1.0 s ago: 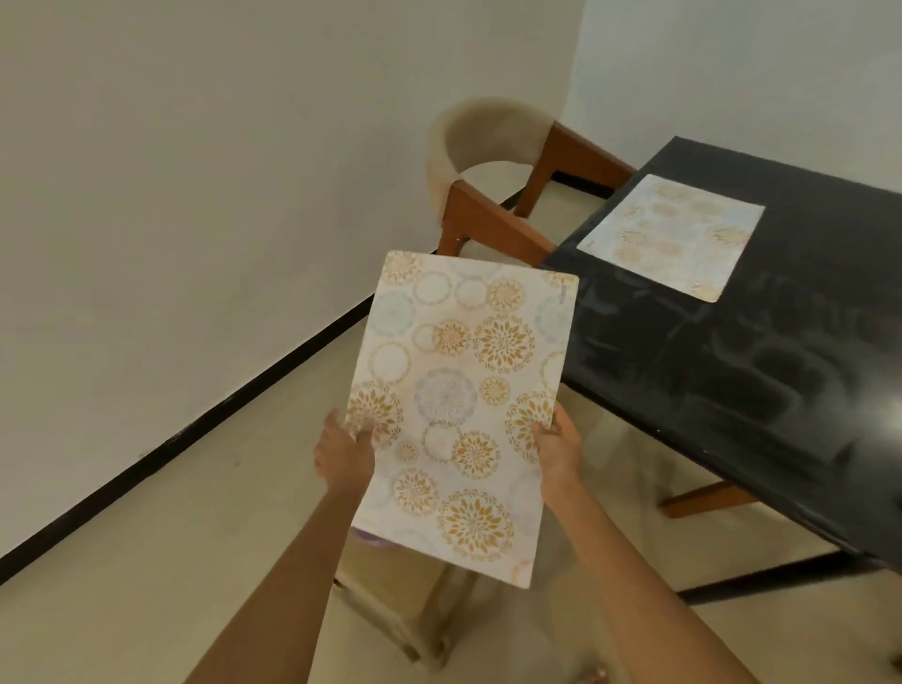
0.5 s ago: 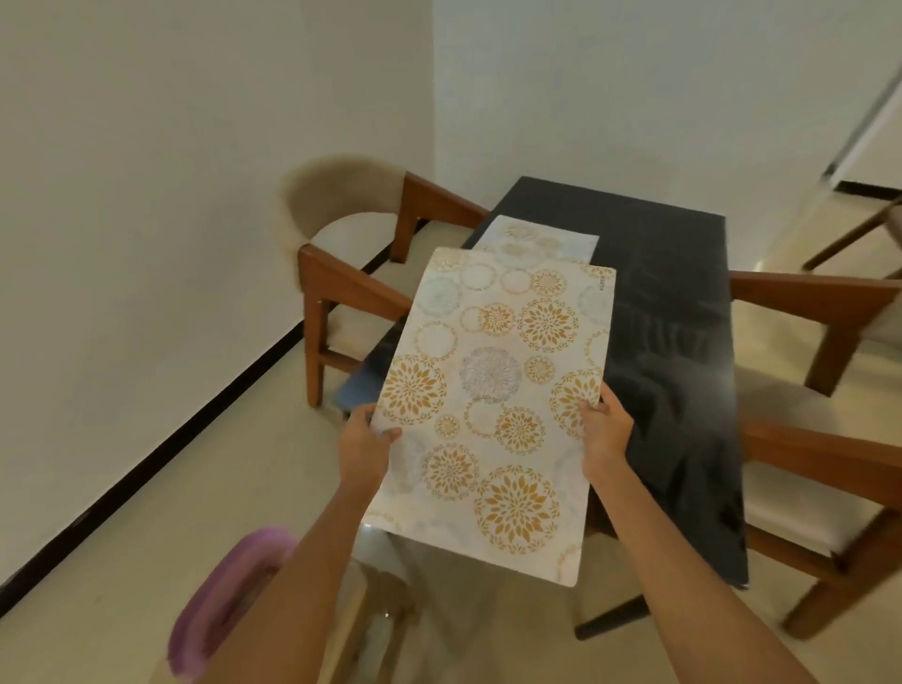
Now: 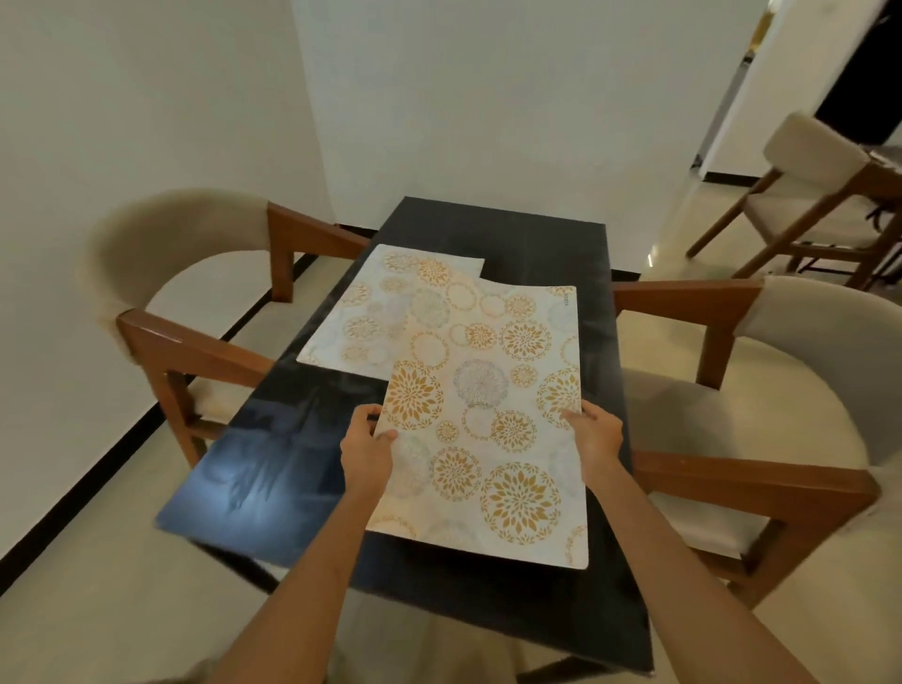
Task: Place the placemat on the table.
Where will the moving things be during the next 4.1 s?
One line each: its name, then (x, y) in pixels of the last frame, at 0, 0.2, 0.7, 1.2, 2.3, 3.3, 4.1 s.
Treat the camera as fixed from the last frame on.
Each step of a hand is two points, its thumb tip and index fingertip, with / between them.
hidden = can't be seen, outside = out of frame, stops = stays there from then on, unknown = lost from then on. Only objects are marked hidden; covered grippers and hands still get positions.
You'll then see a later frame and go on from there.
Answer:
white placemat with gold floral circles: (483, 399) (511, 368) (533, 336) (537, 337) (538, 340) (538, 327) (532, 331)
left hand: (389, 432)/(385, 416) (428, 390)/(423, 375) (467, 348)/(460, 339) (468, 358)/(463, 346) (468, 355)/(455, 341) (422, 348)/(417, 331) (361, 360)/(323, 346)
right hand: (565, 413)/(566, 403) (584, 395)/(585, 394) (605, 390)/(597, 385) (604, 380)/(599, 372) (609, 385)/(609, 375) (511, 343)/(522, 340) (441, 369)/(449, 351)

